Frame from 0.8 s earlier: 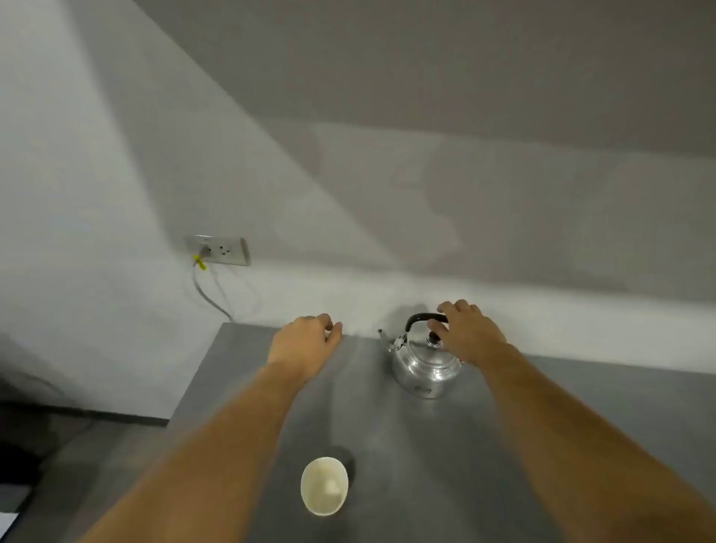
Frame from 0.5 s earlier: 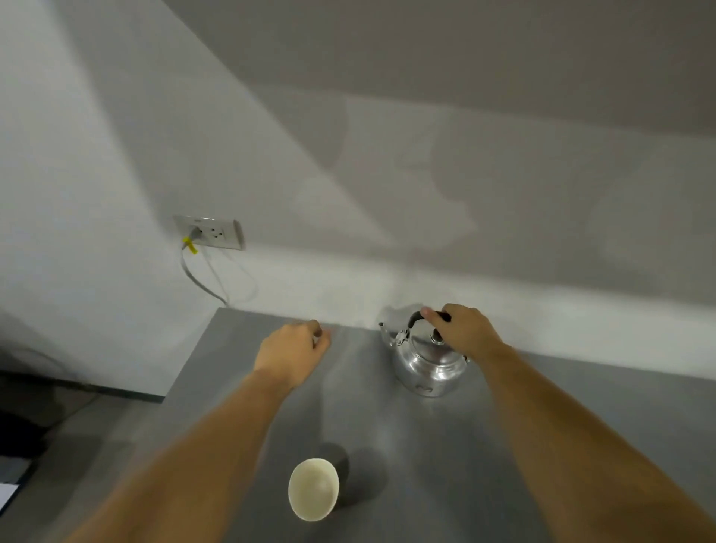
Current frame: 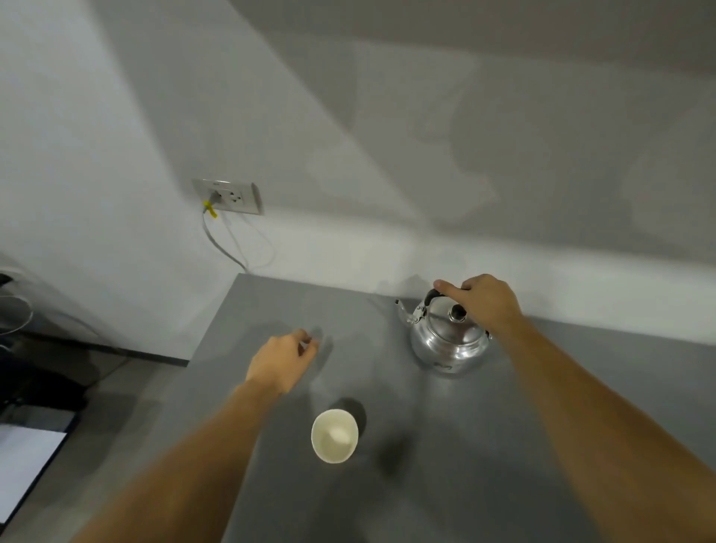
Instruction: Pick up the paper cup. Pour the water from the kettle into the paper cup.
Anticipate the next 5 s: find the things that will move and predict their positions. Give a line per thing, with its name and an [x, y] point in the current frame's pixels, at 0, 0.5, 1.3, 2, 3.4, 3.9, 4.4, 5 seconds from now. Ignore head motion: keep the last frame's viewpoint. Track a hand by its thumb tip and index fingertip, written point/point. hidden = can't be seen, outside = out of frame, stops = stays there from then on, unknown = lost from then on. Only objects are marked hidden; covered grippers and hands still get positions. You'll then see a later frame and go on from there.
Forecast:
silver metal kettle with black handle: [450, 336] [455, 409] [437, 468] [429, 452] [432, 432] stops
left hand: [314, 341]/[309, 347] [289, 445]/[312, 418] [350, 458]/[340, 413] stops
right hand: [435, 283]/[475, 307] [431, 340]/[469, 376] [384, 402]/[444, 427] [358, 393]/[398, 404] [354, 393]/[381, 401] [351, 393]/[379, 402] stops

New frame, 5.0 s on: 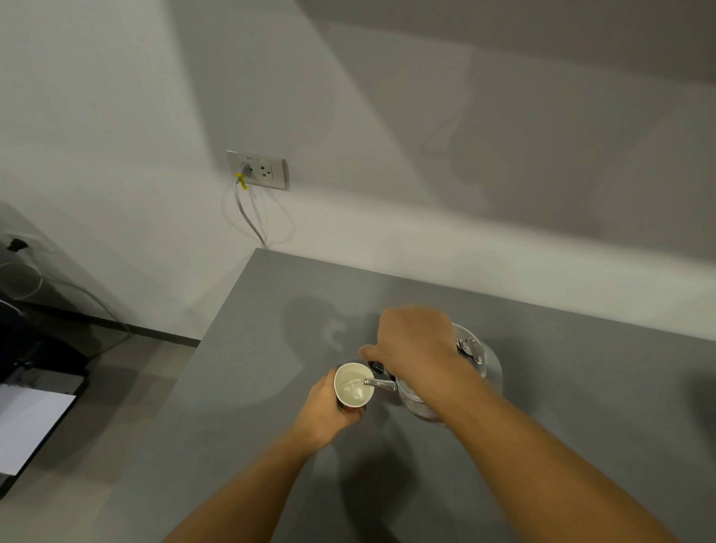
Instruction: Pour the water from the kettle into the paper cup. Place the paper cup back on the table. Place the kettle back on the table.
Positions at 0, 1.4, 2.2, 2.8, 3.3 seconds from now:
silver metal kettle with black handle: [445, 375] [463, 436] [498, 424] [491, 317] [474, 304]
left hand: [364, 409]/[356, 372] [373, 429]/[360, 411] [401, 419]/[392, 441] [433, 358]/[423, 377] [428, 327]/[416, 340]
right hand: [371, 341]/[395, 345] [415, 374]/[455, 399] [472, 347]/[521, 387] [482, 265]/[520, 293] [466, 255]/[489, 283]

